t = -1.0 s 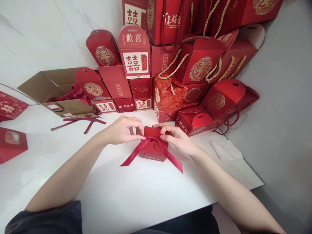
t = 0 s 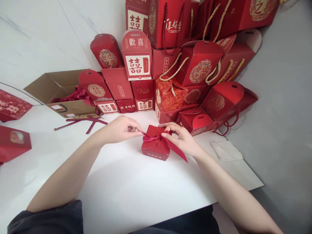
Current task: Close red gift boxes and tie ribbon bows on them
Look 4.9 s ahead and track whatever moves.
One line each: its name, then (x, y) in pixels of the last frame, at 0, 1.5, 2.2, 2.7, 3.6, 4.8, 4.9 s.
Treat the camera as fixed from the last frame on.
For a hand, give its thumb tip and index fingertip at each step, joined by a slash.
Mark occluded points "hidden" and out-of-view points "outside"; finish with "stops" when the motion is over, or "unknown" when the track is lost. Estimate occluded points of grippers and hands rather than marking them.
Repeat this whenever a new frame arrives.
left hand: (143, 134)/(142, 136) (149, 136)/(140, 143) (150, 135)/(139, 139) (156, 147)/(140, 142) (152, 144)/(138, 140) (158, 139)/(155, 139) (157, 140)/(155, 140)
right hand: (163, 134)/(166, 137) (165, 144)/(168, 143) (158, 158)/(154, 162) (165, 139)/(162, 136) (161, 133)/(164, 140) (163, 130)/(167, 140) (163, 128)/(167, 139)

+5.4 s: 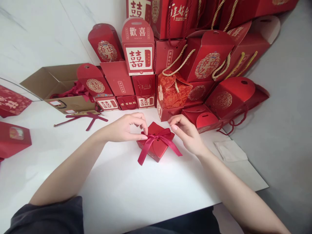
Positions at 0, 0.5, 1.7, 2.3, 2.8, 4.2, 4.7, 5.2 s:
small red gift box with gold lettering: (156, 143) (156, 143) (157, 143) (157, 142) (157, 142) (154, 138) (153, 141) (151, 147)
red satin ribbon bow: (156, 138) (156, 136) (157, 137) (157, 137) (157, 137) (148, 138) (152, 139) (150, 143)
left hand: (147, 138)/(147, 135) (152, 134)/(141, 138) (155, 135)/(141, 136) (154, 133)/(142, 138) (153, 133)/(139, 136) (154, 128)/(144, 137) (157, 137)/(140, 132) (144, 127)/(140, 129)
right hand: (172, 128)/(171, 129) (169, 138)/(166, 139) (178, 142)/(187, 151) (166, 131)/(170, 138) (170, 130)/(175, 139) (151, 163)/(150, 157) (156, 172)/(146, 172) (178, 132)/(176, 140)

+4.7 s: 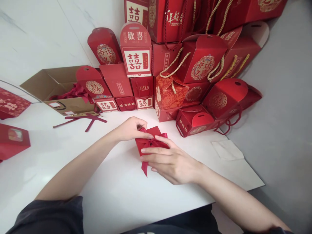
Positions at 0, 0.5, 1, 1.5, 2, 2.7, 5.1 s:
small red gift box with gold lettering: (151, 142) (149, 148) (131, 154) (99, 152) outside outside outside
red satin ribbon bow: (150, 140) (148, 143) (131, 162) (86, 153) (61, 157) outside outside
small red gift box with cord handle: (195, 122) (195, 122) (195, 122) (195, 122) (195, 122) (195, 122) (160, 135)
left hand: (154, 137)/(138, 133) (142, 128)/(138, 130) (142, 160)/(136, 120) (96, 156)/(90, 140) (21, 143)/(2, 134) (89, 98)/(65, 71) (164, 135)/(157, 145)
right hand: (153, 171)/(144, 171) (175, 132)/(173, 140) (159, 153)/(154, 156) (161, 150)/(162, 153) (159, 154)/(160, 157) (150, 144)/(146, 139) unknown

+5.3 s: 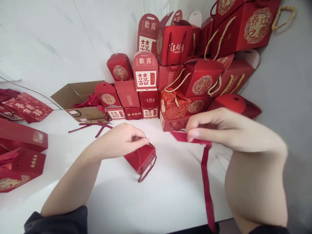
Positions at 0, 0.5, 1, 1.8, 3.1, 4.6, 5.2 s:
small red gift box with cord handle: (141, 158) (141, 155) (147, 148) (146, 147) (147, 150) stops
long red satin ribbon: (205, 159) (191, 159) (192, 161) (189, 154) (172, 162) (165, 149) (163, 144)
left hand: (149, 142)/(140, 152) (142, 159)/(153, 146) (147, 157)/(143, 140) (147, 143)/(153, 136) (137, 142)/(143, 130) (117, 132)/(116, 129) (143, 148)/(131, 144)
right hand: (188, 138)/(194, 145) (168, 139)/(174, 144) (166, 137)/(173, 143) (157, 135)/(160, 141) (145, 141)/(147, 146) (165, 137)/(170, 141) (165, 153)/(168, 150)

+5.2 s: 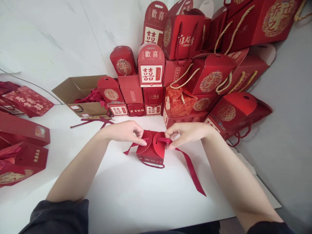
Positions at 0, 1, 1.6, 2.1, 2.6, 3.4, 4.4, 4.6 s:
small red gift box with cord handle: (152, 148) (155, 149) (159, 149) stops
long red satin ribbon: (168, 142) (167, 127) (160, 102) (157, 106) (155, 116) (156, 122) stops
left hand: (147, 145)/(135, 141) (140, 132)/(142, 138) (157, 103)/(156, 101) (159, 103)/(154, 109) (158, 106)/(161, 98) (161, 105)/(163, 110) (161, 106)/(165, 108) (162, 108)/(166, 105)
right hand: (171, 151)/(173, 148) (183, 105)/(188, 107) (163, 97)/(161, 98) (159, 105)/(156, 105) (158, 109)/(159, 119) (157, 117)/(161, 124) (160, 112)/(163, 113) (163, 110)/(166, 117)

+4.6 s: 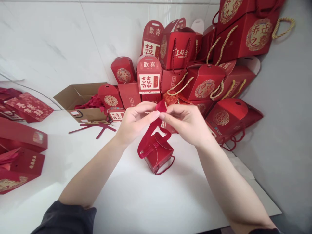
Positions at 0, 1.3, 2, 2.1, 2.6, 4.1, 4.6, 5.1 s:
long red satin ribbon: (154, 125) (173, 108) (158, 109) (158, 112) (162, 139) (168, 143) (162, 136) (165, 140)
left hand: (159, 113)/(162, 110) (158, 147)/(160, 148) (162, 151)/(164, 149) (162, 151)/(163, 150) (162, 151)/(162, 151) (163, 152)/(163, 152) stops
right hand: (159, 116)/(163, 122) (186, 90)/(186, 101) (154, 88)/(161, 100) (156, 84)/(157, 94) (167, 145)/(161, 143) (172, 153)/(167, 154) (159, 132)/(156, 132) (169, 125)/(169, 124)

